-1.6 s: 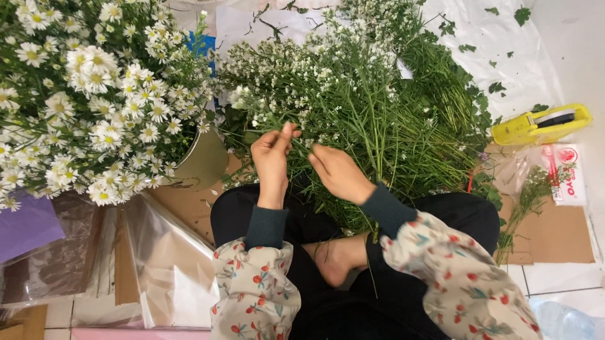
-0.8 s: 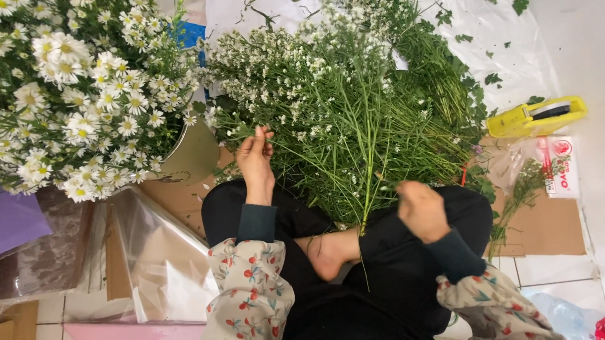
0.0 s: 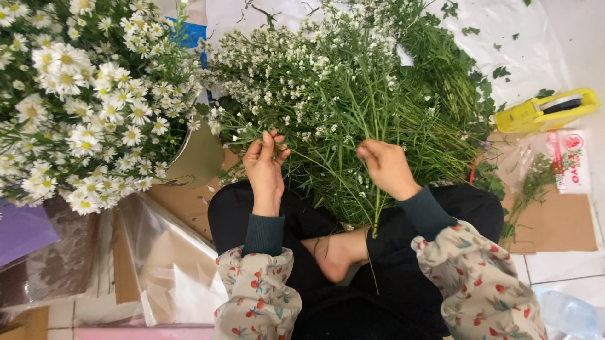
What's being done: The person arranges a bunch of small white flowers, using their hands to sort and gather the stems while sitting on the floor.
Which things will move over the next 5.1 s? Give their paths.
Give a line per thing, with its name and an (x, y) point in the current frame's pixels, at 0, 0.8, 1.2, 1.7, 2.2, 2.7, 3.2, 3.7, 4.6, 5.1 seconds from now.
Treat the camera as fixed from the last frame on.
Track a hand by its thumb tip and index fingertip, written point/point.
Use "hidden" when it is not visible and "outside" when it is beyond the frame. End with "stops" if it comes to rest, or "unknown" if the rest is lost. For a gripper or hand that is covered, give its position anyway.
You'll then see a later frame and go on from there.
left hand: (265, 136)/(275, 136) (268, 135)/(277, 134) (282, 149)/(263, 150) (341, 106)/(342, 101) (343, 109)/(351, 98) (316, 123)/(330, 129) (318, 130)/(314, 127) (313, 134)/(313, 134) (323, 143)/(330, 150) (342, 152)/(341, 148)
right hand: (357, 153)/(354, 158) (372, 183)/(370, 184) (402, 141)/(403, 132) (365, 160)/(362, 154) (342, 126)/(345, 120) (383, 170)/(384, 168) (429, 152)/(427, 134) (379, 177)/(385, 181) (368, 197)/(366, 195) (378, 198)/(372, 195)

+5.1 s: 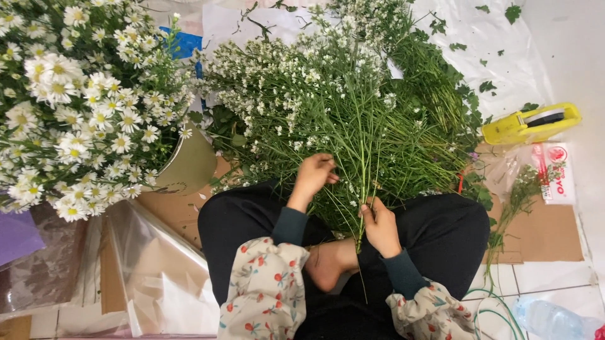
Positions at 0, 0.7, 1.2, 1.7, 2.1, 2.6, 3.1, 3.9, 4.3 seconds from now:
branching stem of small white flowers: (355, 125) (352, 105) (354, 130) (348, 130) (351, 129) (353, 133) (356, 131) (350, 128) (362, 116)
left hand: (331, 161)/(331, 157) (320, 163)/(296, 151) (281, 151)/(279, 144) (286, 155)/(288, 147) (272, 150)/(277, 144) (293, 154)/(290, 155) (292, 148)/(299, 148) (345, 160)/(342, 162) (330, 174)/(331, 163)
right hand: (367, 207)/(361, 204) (364, 219)/(358, 214) (362, 213)/(381, 193) (296, 164)/(288, 160) (344, 188)/(349, 190) (371, 192)/(364, 192) (363, 224)/(367, 224) (364, 230)/(354, 237) (376, 226)/(365, 232)

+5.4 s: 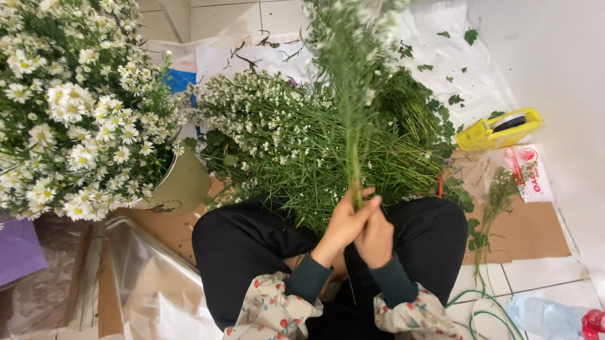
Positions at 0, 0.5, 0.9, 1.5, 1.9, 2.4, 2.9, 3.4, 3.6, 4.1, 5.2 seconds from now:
branching stem of small white flowers: (354, 90) (325, 120) (321, 120) (323, 89) (319, 90) (321, 91) (304, 92) (325, 87) (334, 96) (329, 99) (305, 95)
left hand: (380, 199)/(367, 182) (329, 204)/(335, 207) (310, 220)/(318, 219) (305, 219)/(303, 208) (304, 214)/(302, 205) (304, 216)/(301, 204) (296, 214)/(293, 204) (304, 217)/(301, 208) (306, 218)/(307, 205) (309, 220)/(308, 204) (292, 218)/(302, 205)
right hand: (362, 217)/(365, 202) (327, 193)/(336, 182) (319, 204)/(322, 207) (315, 155)/(323, 144) (311, 199)/(310, 200) (308, 154)/(315, 135) (316, 207)/(310, 205) (333, 155)/(333, 151) (334, 148)/(339, 143) (314, 154)/(319, 158) (306, 166)/(311, 138)

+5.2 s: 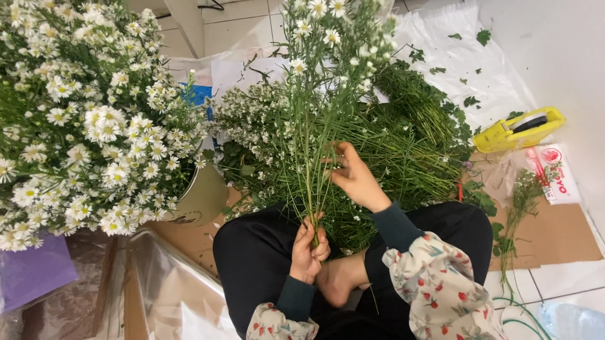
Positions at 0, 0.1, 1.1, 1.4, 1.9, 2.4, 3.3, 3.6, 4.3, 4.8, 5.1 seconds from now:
branching stem of small white flowers: (323, 104) (321, 105) (347, 99) (345, 103) (336, 102) (350, 98) (346, 100) (345, 99) (320, 100) (335, 101) (346, 103)
left hand: (311, 226)/(321, 213) (311, 227)/(322, 215) (330, 218)/(332, 207) (329, 215)/(339, 221) (326, 217)/(336, 222) (326, 218)/(332, 206) (326, 221)/(334, 211) (322, 222)/(330, 216) (317, 212)/(329, 228) (321, 219)/(333, 229) (332, 218)/(336, 226)
right hand: (326, 174)/(330, 146) (317, 173)/(322, 150) (335, 184)/(332, 175) (324, 207)/(323, 207) (325, 212)/(328, 214) (372, 172)/(370, 154) (357, 166)/(357, 153) (336, 173)/(341, 136) (359, 160)/(352, 139) (338, 152)/(336, 156) (374, 163)/(365, 164)

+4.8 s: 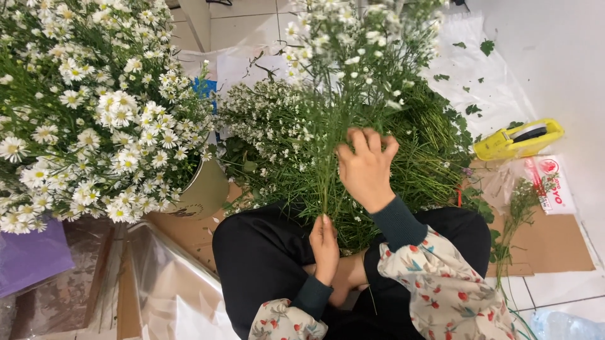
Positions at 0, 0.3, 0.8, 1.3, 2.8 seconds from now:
branching stem of small white flowers: (342, 102) (354, 104) (329, 106) (341, 104) (315, 104)
left hand: (322, 218)/(334, 229) (334, 217)/(338, 226) (335, 220)/(337, 220) (339, 225)/(339, 218) (343, 216)/(346, 228)
right hand: (344, 153)/(342, 156) (380, 165)/(370, 166) (343, 168)/(347, 151) (347, 184)/(347, 182) (338, 153)/(339, 155)

